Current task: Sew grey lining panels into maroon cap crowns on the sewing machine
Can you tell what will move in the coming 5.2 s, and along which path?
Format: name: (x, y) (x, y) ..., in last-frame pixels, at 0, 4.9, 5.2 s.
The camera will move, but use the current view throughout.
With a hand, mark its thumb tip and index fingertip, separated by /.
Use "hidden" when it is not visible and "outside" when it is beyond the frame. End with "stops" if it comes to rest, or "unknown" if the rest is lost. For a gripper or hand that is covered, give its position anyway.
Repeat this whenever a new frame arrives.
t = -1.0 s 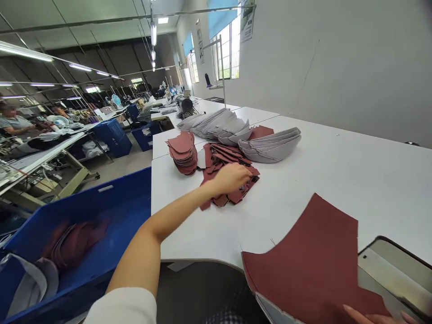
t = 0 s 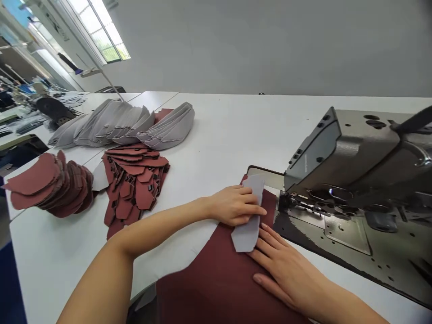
large maroon fabric panel with grey section: (219, 274) (243, 292) (240, 289)
small grey lining piece: (248, 214) (251, 226) (250, 233)
left hand: (248, 218)/(261, 217) (243, 231)/(262, 229) (262, 207)/(268, 202)
right hand: (253, 275)/(236, 249) (326, 269)/(304, 251) (261, 265)/(249, 261)

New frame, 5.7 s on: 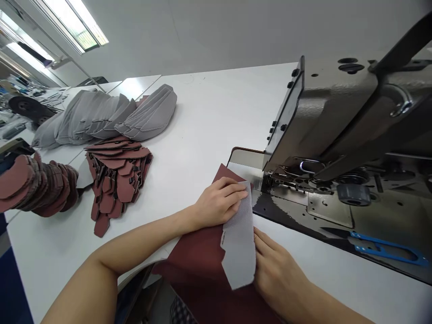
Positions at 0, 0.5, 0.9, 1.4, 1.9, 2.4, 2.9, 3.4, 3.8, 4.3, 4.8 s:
large maroon fabric panel with grey section: (206, 270) (205, 274) (215, 276) (216, 275) (219, 278) (220, 276) (231, 270) (251, 279) stops
small grey lining piece: (239, 236) (231, 230) (246, 226) (248, 226) (249, 227) (248, 226) (248, 226) (251, 200) stops
left hand: (238, 200)/(247, 194) (237, 199)/(249, 197) (252, 194)/(264, 193) (255, 192)/(266, 191) (255, 194)/(266, 193) (254, 194)/(268, 192) (274, 203)/(280, 202) outside outside outside outside
right hand: (247, 257)/(231, 256) (248, 262)/(230, 250) (269, 253)/(247, 248) (274, 250)/(248, 245) (274, 258)/(246, 249) (274, 253)/(255, 251) outside outside outside outside outside

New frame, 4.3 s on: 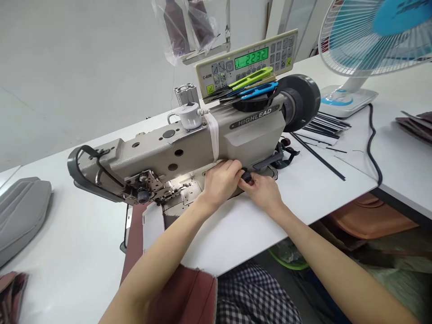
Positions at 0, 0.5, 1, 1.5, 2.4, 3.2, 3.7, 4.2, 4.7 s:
left hand: (238, 170)/(237, 174) (238, 170)/(237, 175) (238, 170)/(238, 174) (237, 171)/(238, 173) (238, 173)/(239, 174) (237, 170)/(237, 175) (238, 171)/(236, 178) (224, 178)/(223, 181) (223, 183)/(222, 184)
right hand: (238, 178)/(248, 187) (238, 179)/(246, 184) (236, 177)/(245, 186) (232, 176)/(237, 184) (237, 182)/(246, 185) (237, 179)/(247, 183) (239, 175)/(246, 187) (237, 178)/(246, 184) (235, 178)/(246, 188)

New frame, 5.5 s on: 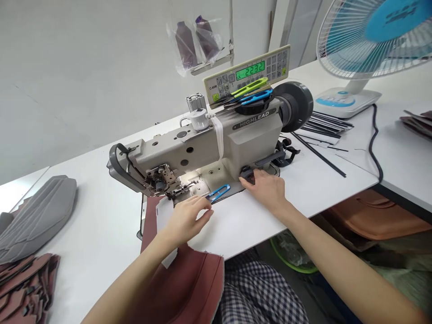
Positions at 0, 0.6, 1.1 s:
large maroon fabric panel with grey section: (184, 274) (172, 286) (165, 280)
small grey lining piece: (165, 225) (169, 233) (173, 235)
left hand: (208, 210)/(208, 213) (170, 227)/(172, 222) (185, 215)/(181, 206)
right hand: (241, 178)/(254, 179) (210, 191)/(207, 188) (203, 183)/(198, 189)

